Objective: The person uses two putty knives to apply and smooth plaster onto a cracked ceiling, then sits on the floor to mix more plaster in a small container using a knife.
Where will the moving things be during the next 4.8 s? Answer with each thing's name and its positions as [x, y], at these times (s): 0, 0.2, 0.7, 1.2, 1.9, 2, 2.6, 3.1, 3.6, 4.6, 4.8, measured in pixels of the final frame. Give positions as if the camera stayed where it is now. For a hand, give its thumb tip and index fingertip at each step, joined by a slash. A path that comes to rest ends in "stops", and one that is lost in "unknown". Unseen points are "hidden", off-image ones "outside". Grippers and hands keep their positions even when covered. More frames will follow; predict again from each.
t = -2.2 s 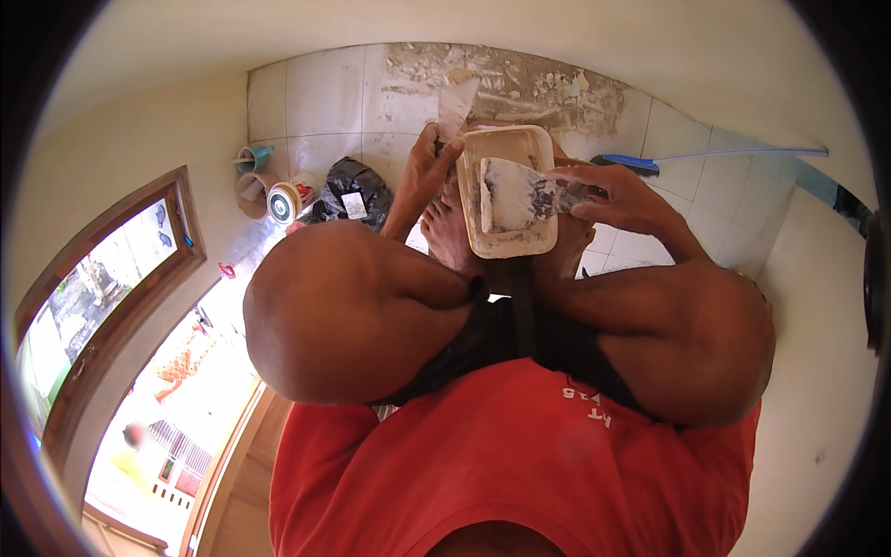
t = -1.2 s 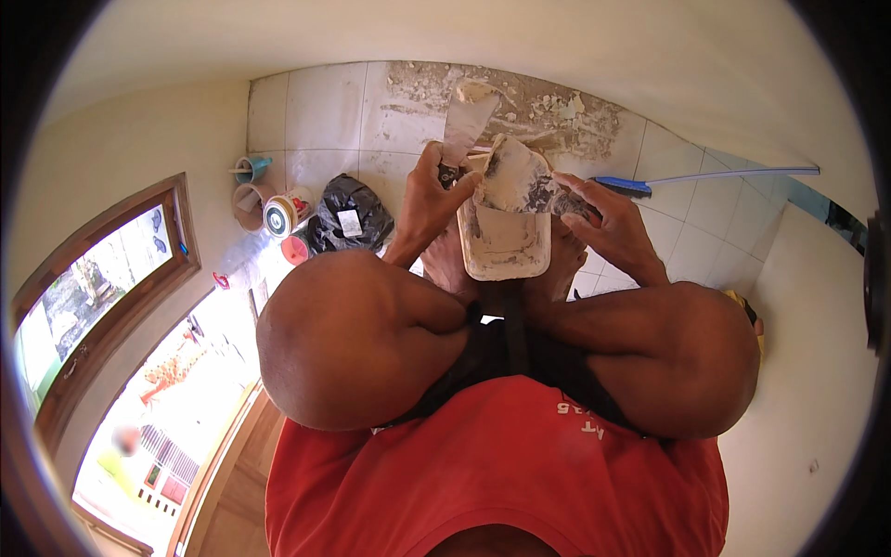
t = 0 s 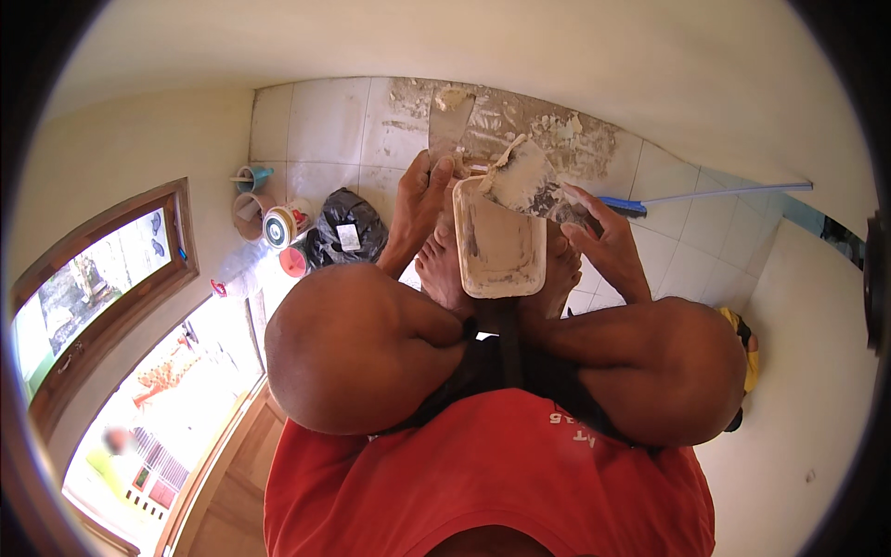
wide putty knife: [543, 192] [546, 186] [614, 102] [666, 38] outside outside hidden hidden hidden hidden hidden
narrow putty knife: [445, 136] [450, 147] [455, 127] [474, 52] outside outside hidden hidden hidden hidden hidden
left hand: [449, 165]/[454, 160] [434, 160]/[452, 172] [434, 131]/[451, 160] [441, 53]/[480, 92] outside/[416, 46] outside/[365, 20] unknown
right hand: [568, 230]/[567, 188] [571, 227]/[573, 182] [646, 150]/[650, 114] [719, 51]/[718, 27] [692, 18]/outside unknown

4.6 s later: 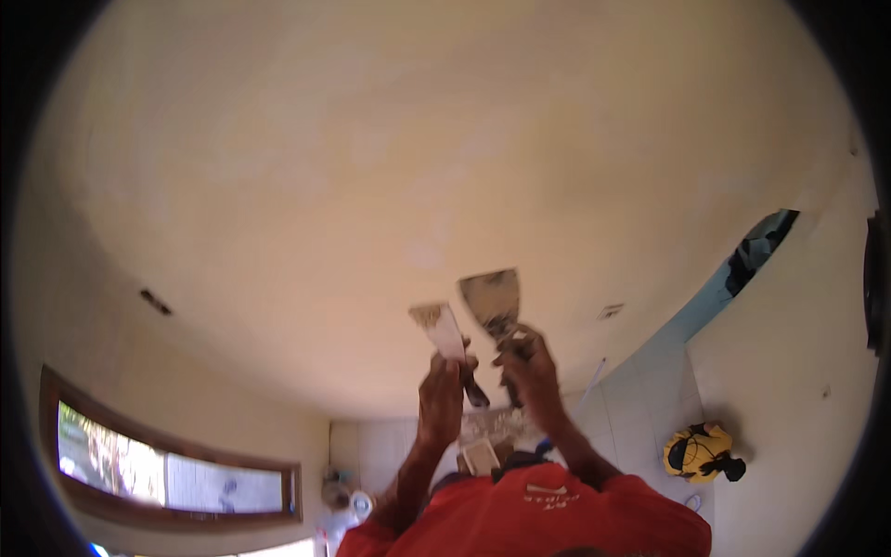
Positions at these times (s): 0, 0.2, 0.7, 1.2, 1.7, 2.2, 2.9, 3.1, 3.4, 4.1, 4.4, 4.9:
wide putty knife: [498, 320] [494, 296] [510, 252] [470, 259] [433, 315] [429, 309] [431, 324] stops
narrow putty knife: [450, 345] [474, 332] [498, 288] [494, 304] [605, 32] outside outside outside outside outside outside outside
left hand: [447, 358]/[467, 350] [469, 354]/[488, 353] [490, 310]/[510, 301] [473, 309]/[495, 296] [426, 336]/[438, 322] [437, 326]/[433, 320] [430, 338]/[434, 330] stops
right hand: [512, 349]/[523, 322] [496, 356]/[511, 325] [491, 336]/[518, 292] [492, 331]/[507, 315] [615, 49]/[603, 28] outside outside outside outside outside outside outside

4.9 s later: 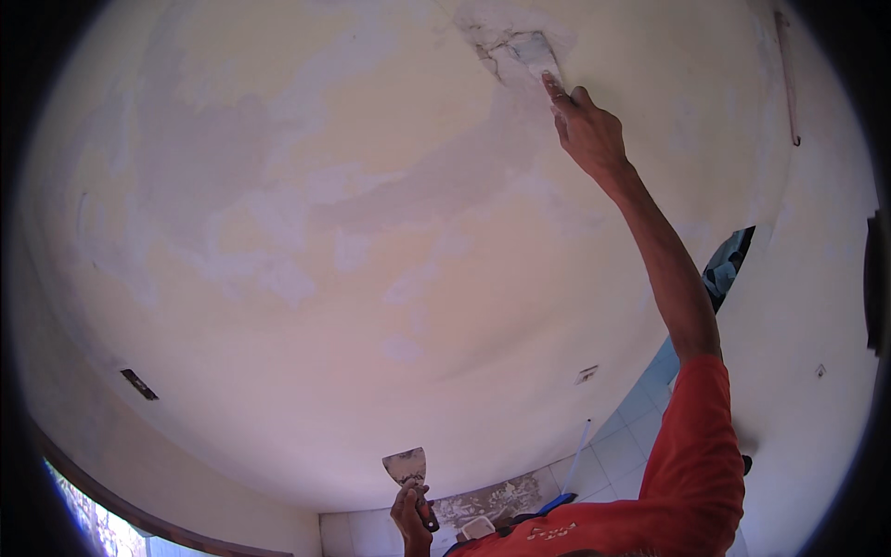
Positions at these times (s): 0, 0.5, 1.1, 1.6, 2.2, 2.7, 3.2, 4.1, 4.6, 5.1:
wide putty knife: [409, 478] [408, 480] [409, 478] [408, 477] [410, 478] [410, 478] [416, 451] [421, 457] [418, 457] [446, 451]
narrow putty knife: [544, 70] [581, 76] [576, 56] [555, 113] [571, 121] [542, 133] [472, 405] [485, 408] [478, 439] [453, 416]
left hand: [411, 491]/[414, 482] [410, 492]/[413, 482] [411, 490]/[415, 481] [409, 490]/[412, 480] [412, 491]/[398, 485] [408, 487]/[405, 477] [407, 469]/[407, 453] [404, 472]/[408, 450] [399, 470]/[404, 452] [442, 468]/[447, 460]
right hand: [557, 115]/[546, 81] [583, 115]/[577, 83] [593, 100]/[580, 66] [560, 148]/[558, 116] [560, 143]/[561, 115] [538, 162]/[539, 141] [490, 418]/[476, 400] [493, 421]/[483, 418] [489, 444]/[491, 451] [454, 453]/[453, 443]

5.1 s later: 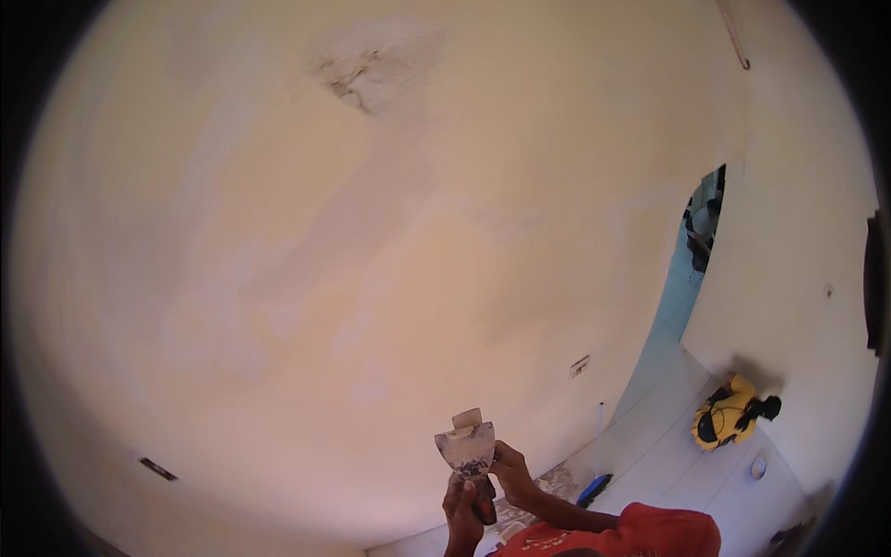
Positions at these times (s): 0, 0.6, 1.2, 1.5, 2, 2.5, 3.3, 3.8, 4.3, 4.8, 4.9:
wide putty knife: [471, 462] [453, 457] [532, 392] [581, 88] [526, 41] [522, 19] outside [507, 3] [545, 46] outside [504, 8]
narrow putty knife: [468, 419] [418, 425] [428, 464] [422, 482] [420, 483] [429, 481] [436, 484] [437, 483] [435, 488] [442, 488] [442, 492]
left hand: [470, 484]/[474, 473] [481, 480]/[483, 477] [446, 481]/[451, 480] [444, 503]/[436, 503] [445, 502]/[436, 502] [451, 501]/[439, 499] [454, 507]/[440, 504] [454, 507]/[440, 505] [449, 509]/[438, 509] [447, 504]/[449, 513] [447, 506]/[449, 514]
right hand: [480, 463]/[477, 450] [482, 485]/[480, 469] [535, 431]/[536, 412] [596, 138]/[589, 102] [551, 72]/[528, 37] [554, 33]/[528, 14] outside [554, 33]/[514, 4] [582, 69]/[549, 36] [543, 6]/outside [537, 30]/[510, 7]

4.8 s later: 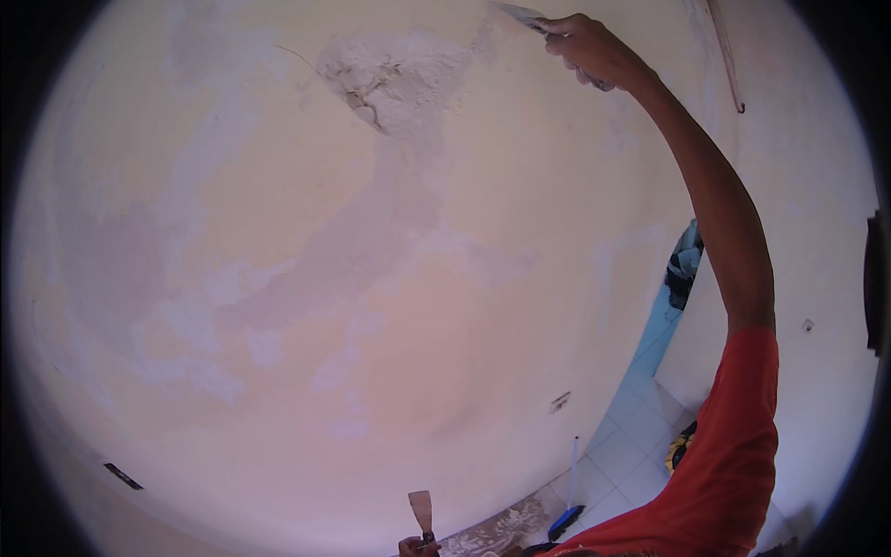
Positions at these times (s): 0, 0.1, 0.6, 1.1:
wide putty knife: [535, 22] [518, 49] [535, 44] [543, 18]
right hand: [555, 50]/[537, 27] [548, 75]/[523, 48] [554, 66]/[539, 47] [550, 41]/[553, 47]

